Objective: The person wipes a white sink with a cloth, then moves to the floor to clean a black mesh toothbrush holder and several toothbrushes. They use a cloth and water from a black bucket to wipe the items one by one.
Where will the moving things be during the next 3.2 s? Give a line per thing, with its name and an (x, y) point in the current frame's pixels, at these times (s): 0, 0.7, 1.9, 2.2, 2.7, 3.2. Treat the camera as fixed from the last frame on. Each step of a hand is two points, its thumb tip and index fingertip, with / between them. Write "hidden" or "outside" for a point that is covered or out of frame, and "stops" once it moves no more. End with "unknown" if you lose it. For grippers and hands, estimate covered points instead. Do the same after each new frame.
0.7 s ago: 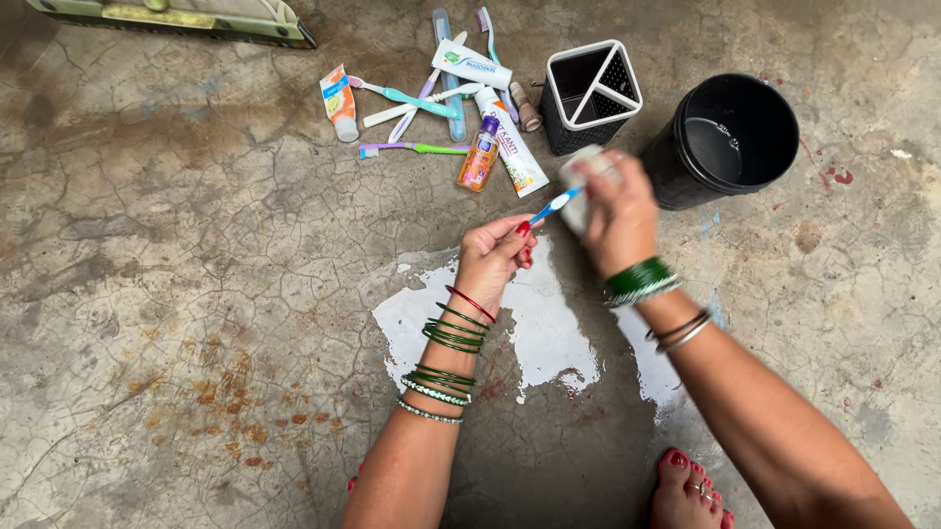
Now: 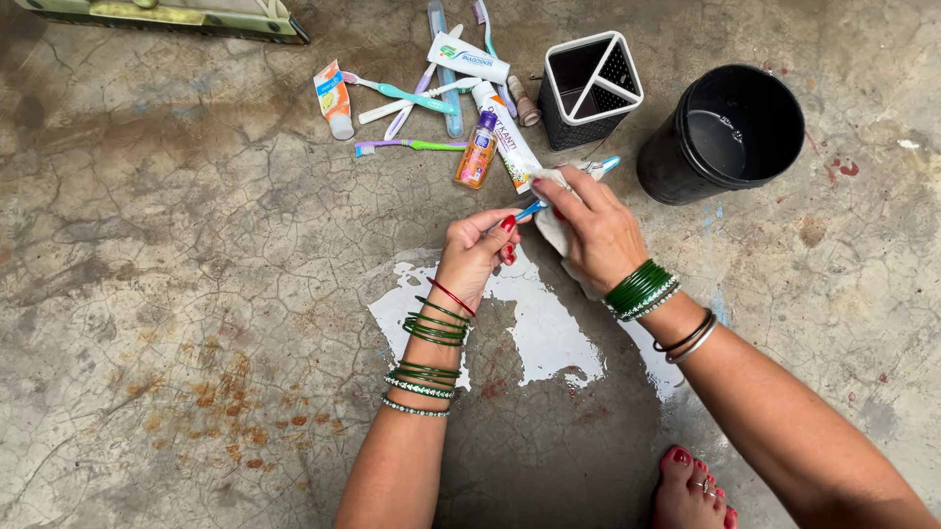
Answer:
blue and white toothbrush: (563, 191) (550, 186) (550, 207) (542, 215) (529, 199) (526, 183)
white wiping cloth: (559, 220) (594, 180) (543, 235) (552, 239) (589, 209) (604, 183)
left hand: (509, 223)/(521, 214) (509, 224)/(511, 217) (511, 222)/(514, 211) (508, 220)/(510, 210) (488, 205)/(499, 210) (494, 218)/(499, 205)
right hand: (566, 208)/(550, 179) (601, 184)/(596, 150) (543, 226)/(544, 202) (547, 225)/(553, 207) (573, 204)/(583, 184) (604, 176)/(602, 154)

